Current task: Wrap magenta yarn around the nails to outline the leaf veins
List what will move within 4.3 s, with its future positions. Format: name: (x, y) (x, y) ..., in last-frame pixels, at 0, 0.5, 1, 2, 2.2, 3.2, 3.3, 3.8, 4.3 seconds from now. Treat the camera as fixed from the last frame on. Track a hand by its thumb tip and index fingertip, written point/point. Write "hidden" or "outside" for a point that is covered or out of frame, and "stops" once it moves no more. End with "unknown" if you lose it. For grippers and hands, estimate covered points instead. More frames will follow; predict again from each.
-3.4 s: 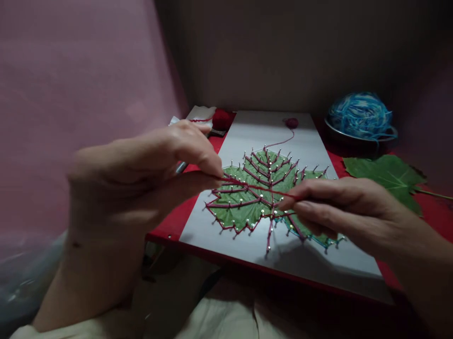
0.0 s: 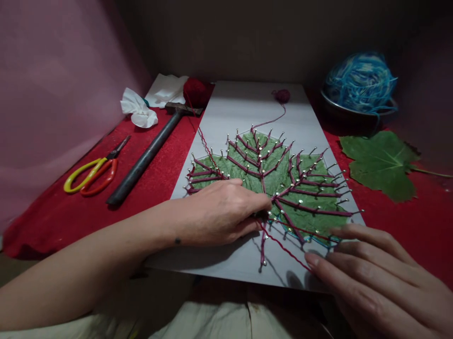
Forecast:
red yarn strand: (283, 247) (283, 247) (282, 252) (278, 242) (271, 243) (268, 244) (270, 246) (261, 251) (262, 251)
left hand: (262, 224)/(265, 215) (256, 233)/(260, 241) (263, 249)/(240, 249) (257, 243)/(255, 248) (254, 246)/(253, 253) (255, 259)/(237, 263) (255, 260)/(237, 264) (255, 260)/(238, 266) (254, 256)/(236, 262)
right hand: (334, 284)/(304, 267) (340, 309)/(303, 272) unknown

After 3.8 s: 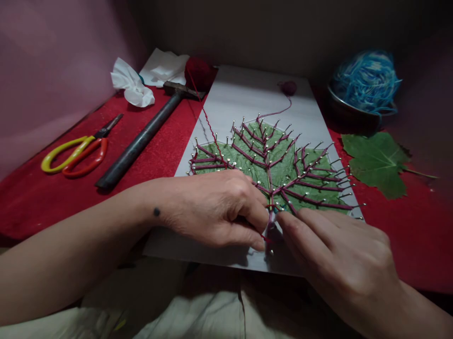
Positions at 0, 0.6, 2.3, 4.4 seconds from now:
red yarn ball: (199, 73) (199, 73) hidden (435, 133)
red yarn strand: (270, 239) (271, 239) (270, 184) hidden
right hand: (295, 228)/(283, 227) (297, 237)/(287, 223) (304, 247)/(287, 222) (265, 220)/(270, 227)

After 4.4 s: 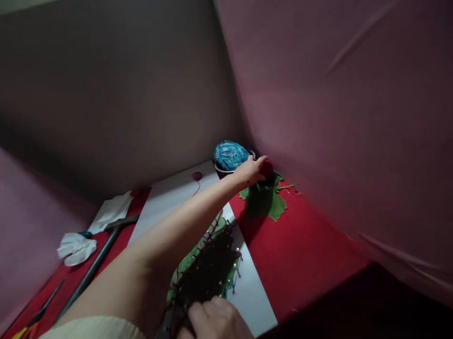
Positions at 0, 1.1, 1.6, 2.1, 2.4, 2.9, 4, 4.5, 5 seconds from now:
red yarn strand: hidden (194, 335) (196, 333) (227, 297) (190, 313) (182, 318) (189, 295) (185, 281) (182, 295)
left hand: (265, 173)/(265, 156) (174, 320)/(186, 313) (179, 312)/(180, 329) (180, 313)/(187, 321) (180, 314)/(187, 319) (163, 314)/(180, 290) (179, 306)/(183, 311) (179, 303)/(180, 310) (178, 307)/(179, 312)
right hand: (178, 324)/(187, 329) outside (225, 318)/(209, 319) (284, 328)/(267, 308) (196, 311)/(200, 308) (195, 308)/(200, 319) (192, 291)/(197, 300) (193, 272)/(198, 275) (187, 304)/(193, 302)

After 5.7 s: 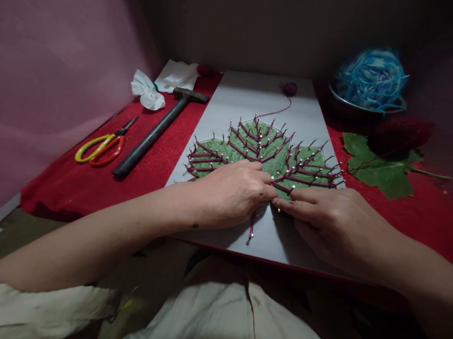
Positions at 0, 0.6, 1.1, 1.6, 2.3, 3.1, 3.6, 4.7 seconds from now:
red yarn strand: (274, 201) (279, 210) (268, 210) (272, 208) (278, 217) (299, 224) (291, 228) (310, 230)
left hand: (266, 198)/(257, 208) (262, 202)/(268, 200) (255, 218)/(263, 216) (250, 225)/(262, 218) (280, 248)/(269, 214) (282, 241)/(284, 219) (279, 242)/(287, 218) (294, 267)/(302, 228)
right hand: (294, 212)/(287, 219) (299, 223)/(291, 226) (280, 223)/(277, 225) (288, 204)/(284, 209) (284, 237)/(282, 230) (316, 230)/(311, 228) (301, 243)/(294, 236) (337, 247)/(321, 238)

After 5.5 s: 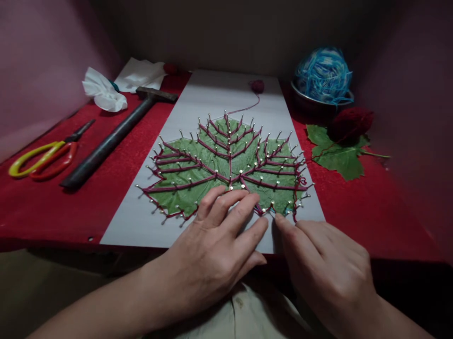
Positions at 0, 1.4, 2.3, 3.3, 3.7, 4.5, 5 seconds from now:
red yarn strand: (273, 215) (292, 205) (300, 215) (307, 208) (308, 211) (306, 199) (295, 213)
left hand: (260, 253)/(268, 222) (275, 240)/(282, 208) (279, 242)/(285, 216) (279, 243)/(282, 215) (278, 241)/(282, 215) (279, 240)/(283, 215) (279, 239)/(279, 218)
right hand: (287, 233)/(277, 221) (298, 211)/(295, 210) (312, 242)/(294, 223) (335, 207)/(329, 210) (338, 212)/(329, 215) (323, 185)/(309, 194) (307, 225)/(293, 227)

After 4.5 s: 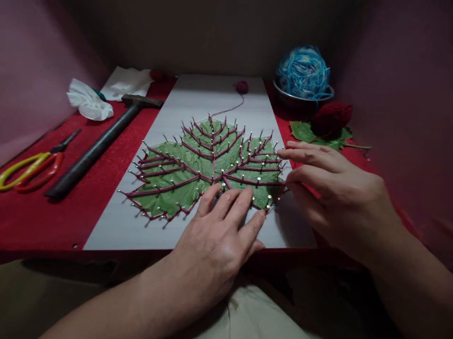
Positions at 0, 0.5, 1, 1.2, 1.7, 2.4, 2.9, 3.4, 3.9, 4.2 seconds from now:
red yarn strand: (281, 194) (272, 209) (272, 210) (264, 213) (276, 213) (283, 210) (281, 192) (284, 205) (287, 203) (292, 208)
left hand: (259, 236)/(264, 212) (259, 235)/(261, 214) (258, 236)/(265, 211) (258, 236)/(262, 210) (257, 238)/(265, 212) (259, 226)/(265, 206) (260, 224)/(267, 204) (261, 226)/(267, 204) (277, 227)/(280, 206) (278, 228)/(280, 209)
right hand: (295, 180)/(284, 189) (282, 219)/(269, 222) (282, 212)/(274, 221) (270, 214)/(266, 222) (295, 231)/(285, 227) (306, 214)/(303, 226) (291, 191)/(285, 203) (300, 226)/(282, 213) (300, 219)/(285, 207) (314, 224)/(296, 220)

